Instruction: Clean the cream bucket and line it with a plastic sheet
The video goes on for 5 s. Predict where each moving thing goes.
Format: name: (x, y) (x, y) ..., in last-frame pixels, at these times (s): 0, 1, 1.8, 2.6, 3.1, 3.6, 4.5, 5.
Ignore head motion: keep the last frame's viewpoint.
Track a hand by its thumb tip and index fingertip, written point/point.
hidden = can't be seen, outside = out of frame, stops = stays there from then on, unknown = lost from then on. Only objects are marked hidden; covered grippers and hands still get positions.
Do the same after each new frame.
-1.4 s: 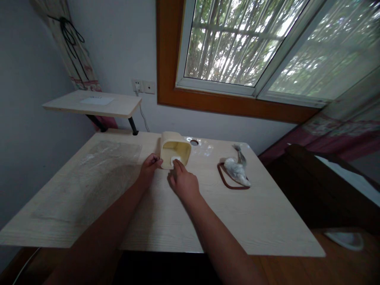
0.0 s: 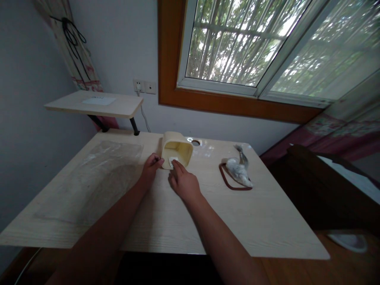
white folded wipe: (173, 161) (169, 161) hidden hidden (169, 153) (169, 163) (172, 161) (165, 162)
right hand: (173, 176)/(173, 161) (168, 167)/(170, 167) (170, 158)/(172, 159) (170, 158)/(172, 156) (164, 162)/(167, 161) (178, 175)/(173, 169) (178, 177)/(173, 165) (168, 176)/(166, 164)

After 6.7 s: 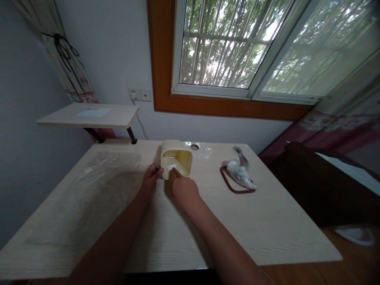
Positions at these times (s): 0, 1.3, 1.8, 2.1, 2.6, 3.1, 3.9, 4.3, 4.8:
white folded wipe: (172, 167) (173, 167) (174, 167) (176, 167) (165, 170) (175, 168) (166, 170) (179, 168) (167, 179)
right hand: (174, 181)/(172, 173) (175, 183)/(173, 172) (179, 183)/(175, 172) (180, 183)/(177, 172) (171, 185)/(166, 173) (178, 183)/(175, 172) (169, 187)/(166, 173) (183, 184)/(180, 172) (170, 187)/(165, 175)

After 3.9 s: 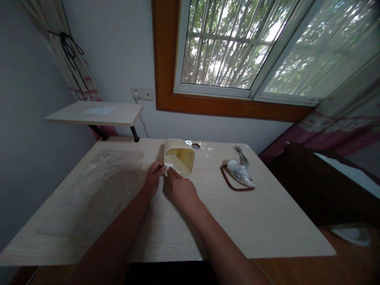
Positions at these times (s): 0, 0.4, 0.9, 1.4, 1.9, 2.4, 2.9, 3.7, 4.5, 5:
white folded wipe: (168, 167) (181, 165) (169, 176) (178, 167) (169, 169) (169, 167) (180, 165) (169, 170) (182, 166) (172, 158)
right hand: (171, 183)/(168, 170) (184, 181)/(181, 169) (172, 183)/(167, 172) (185, 167)/(182, 166) (171, 180)/(167, 168) (171, 177)/(170, 168) (183, 179)/(178, 170) (175, 186)/(169, 169) (184, 177)/(181, 175) (174, 169)/(176, 167)

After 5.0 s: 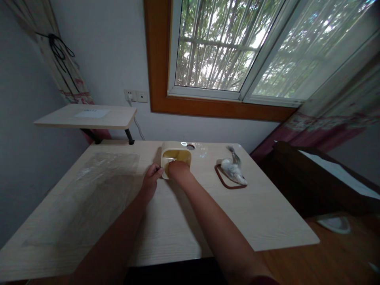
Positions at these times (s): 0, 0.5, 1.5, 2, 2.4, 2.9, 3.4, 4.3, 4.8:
left hand: (163, 169)/(160, 173) (161, 169)/(158, 173) (161, 166)/(159, 173) (159, 164)/(158, 171) (160, 165)/(158, 172) (158, 164)/(157, 170) (158, 163)/(156, 171) (162, 166)/(159, 174) (162, 166)/(159, 173)

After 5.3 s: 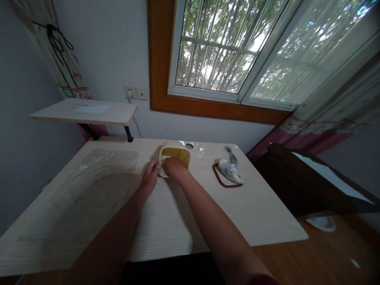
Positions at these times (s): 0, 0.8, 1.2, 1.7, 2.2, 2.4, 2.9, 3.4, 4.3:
cream plastic bucket: (175, 154) (176, 158) (178, 159) (178, 160) (178, 160) (179, 160) (178, 161) (179, 159) (172, 156)
white folded wipe: hidden (166, 171) (173, 168) (177, 169) (169, 171) (176, 169) (172, 174) (182, 165) (174, 168)
left hand: (161, 163)/(158, 170) (163, 165)/(160, 172) (165, 166)/(161, 173) (166, 166)/(161, 173) (165, 167)/(161, 173) (165, 167)/(160, 173) (165, 167)/(162, 174) (169, 168)/(166, 175) (157, 162)/(158, 169)

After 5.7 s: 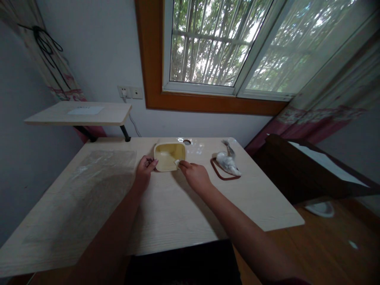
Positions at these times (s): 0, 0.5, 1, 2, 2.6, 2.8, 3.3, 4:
white folded wipe: (178, 162) (170, 163) (173, 163) (166, 166) stops
left hand: (157, 161)/(153, 162) (159, 162)/(155, 164) (161, 163)/(157, 166) (163, 164)/(159, 168) stops
right hand: (185, 170)/(179, 166) (175, 177)/(170, 165) (176, 179)/(174, 165) (170, 181)/(167, 167) (171, 181)/(166, 167) (174, 179)/(169, 167) (171, 182)/(166, 167) (175, 184)/(170, 169)

